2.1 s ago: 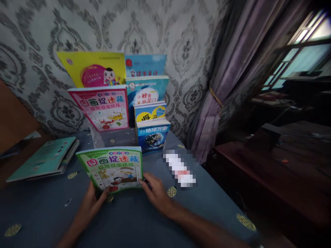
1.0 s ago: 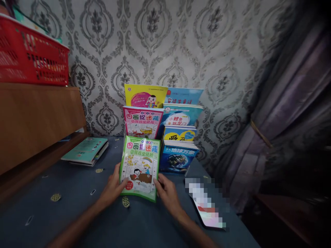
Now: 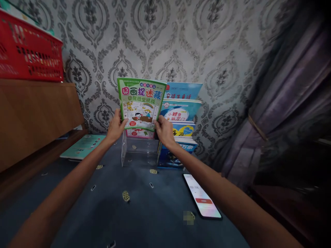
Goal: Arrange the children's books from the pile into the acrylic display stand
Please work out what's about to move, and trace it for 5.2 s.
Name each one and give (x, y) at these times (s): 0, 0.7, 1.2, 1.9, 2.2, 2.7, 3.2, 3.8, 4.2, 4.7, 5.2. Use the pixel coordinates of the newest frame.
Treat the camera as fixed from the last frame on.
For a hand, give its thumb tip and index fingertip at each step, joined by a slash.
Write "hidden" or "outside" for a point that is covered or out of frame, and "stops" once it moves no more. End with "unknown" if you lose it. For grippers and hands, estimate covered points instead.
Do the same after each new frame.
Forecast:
green-bordered picture puzzle book: (141, 105) (139, 106) (140, 106) (141, 119) stops
left hand: (128, 119)/(124, 111) (128, 118)/(124, 114) (129, 119)/(124, 114) (126, 122)/(124, 124) (126, 122)/(122, 121) (126, 120)/(124, 120) (128, 117)/(126, 119) (129, 121)/(125, 122) (129, 121)/(125, 122) (109, 148)/(104, 142) (86, 158)/(88, 152)
right hand: (154, 121)/(155, 124) (154, 119)/(152, 121) (156, 120)/(153, 118) (157, 119)/(154, 111) (155, 121)/(158, 106) (151, 123)/(152, 109) (149, 126)/(146, 115) (148, 128)/(143, 121) (148, 130)/(143, 122) (144, 143)/(140, 136) (133, 188)/(126, 182)

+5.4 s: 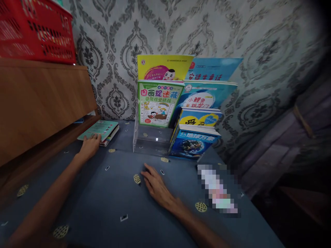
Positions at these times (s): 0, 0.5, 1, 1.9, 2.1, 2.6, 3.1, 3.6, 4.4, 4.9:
teal and white Journey to the West book: (99, 130) (99, 146) (112, 172) (126, 194) (126, 193) (126, 194) (126, 229) (124, 237) (133, 171) (142, 200)
left hand: (96, 141)/(101, 138) (102, 160)/(104, 158) (113, 191)/(121, 185) (120, 170)/(122, 163) (119, 171)/(122, 164) (119, 172)/(122, 163) (118, 196)/(124, 183) outside/(108, 230) (118, 158)/(121, 153) (130, 180)/(128, 174)
right hand: (146, 179)/(140, 173) (146, 180)/(140, 175) (146, 177)/(139, 172) (131, 181)/(127, 174) (124, 175)/(124, 165) (138, 174)/(138, 163) (144, 202)/(142, 184) outside/(144, 242) (149, 176)/(146, 169) (157, 196)/(157, 183)

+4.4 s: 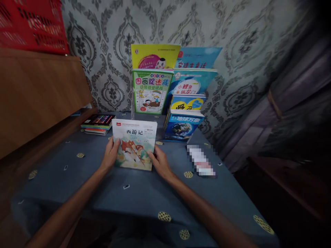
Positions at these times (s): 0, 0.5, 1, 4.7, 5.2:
teal and white Journey to the West book: (134, 145) (142, 169) (142, 173) hidden (146, 162)
left hand: (120, 138)/(122, 136) (131, 158)/(128, 155) (130, 155)/(135, 148) unknown
right hand: (147, 151)/(144, 147) (154, 168)/(154, 160) (135, 163)/(130, 153) unknown

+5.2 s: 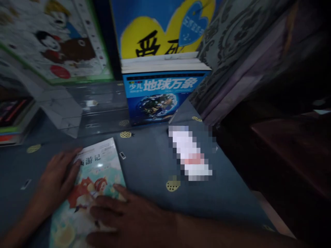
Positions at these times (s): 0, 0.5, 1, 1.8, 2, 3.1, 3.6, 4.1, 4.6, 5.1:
teal and white Journey to the West book: (90, 195) (92, 189) (89, 194) (77, 204) (71, 216) (82, 207) (73, 205) (45, 210) (47, 211) (43, 193)
left hand: (78, 162)/(84, 148) (56, 180)/(53, 177) (47, 199)/(51, 180) (39, 175)/(47, 166) (37, 173)/(43, 160) (37, 200)/(46, 183) (29, 172)/(47, 166) outside/(5, 178) outside/(22, 185) outside/(23, 184)
right hand: (106, 245)/(91, 236) (133, 194)/(108, 192) (137, 214)/(110, 198) (113, 220)/(107, 202) (98, 232)/(96, 214) (87, 168)/(91, 148) (88, 162)/(91, 155) (76, 194)/(86, 173) (88, 219)/(88, 192) (75, 195)/(76, 169)

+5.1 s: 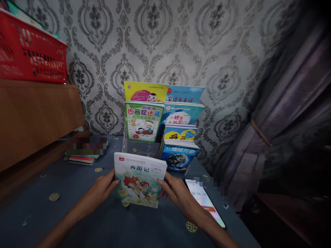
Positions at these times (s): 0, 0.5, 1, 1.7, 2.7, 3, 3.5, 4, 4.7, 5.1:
teal and white Journey to the West book: (139, 180) (138, 157) (142, 114) (145, 116) (142, 123) stops
left hand: (120, 180)/(124, 178) (119, 160)/(117, 161) (122, 120)/(122, 119) (126, 118)/(126, 118) (127, 124)/(125, 122) (128, 124)/(125, 121) (128, 125)/(129, 124) (128, 126)/(129, 125) (120, 150)/(123, 143) (94, 159)/(96, 152)
right hand: (158, 179)/(150, 175) (158, 159)/(153, 159) (158, 117)/(157, 116) (158, 116)/(158, 116) (163, 118)/(161, 109) (161, 120)/(159, 108) (161, 120)/(160, 107) (159, 126)/(156, 112) (147, 155)/(139, 149) (133, 192)/(126, 187)

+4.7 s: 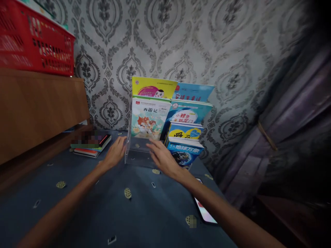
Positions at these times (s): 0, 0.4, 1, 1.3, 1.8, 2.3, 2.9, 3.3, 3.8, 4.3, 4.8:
black book with colorful pictures: (91, 139) (92, 141) (91, 142) (90, 145) (88, 162) (98, 181) (117, 204) (124, 205) (123, 203) (122, 216) (123, 228)
left hand: (124, 145)/(128, 138) (99, 152)/(100, 146) (101, 152)/(100, 144) (99, 152)/(100, 146) (93, 173)/(97, 165) (98, 197)/(106, 187) (134, 234)/(134, 215) (110, 186)/(114, 178) (109, 187)/(114, 179) (119, 208)/(122, 196) outside/(117, 213)
right hand: (151, 152)/(144, 145) (136, 186)/(130, 181) (133, 194)/(127, 189) (132, 195)/(127, 190) (132, 195)/(127, 190) (132, 193)/(127, 187) (129, 200)/(124, 195) (127, 201)/(122, 196) (130, 202)/(133, 184) unknown

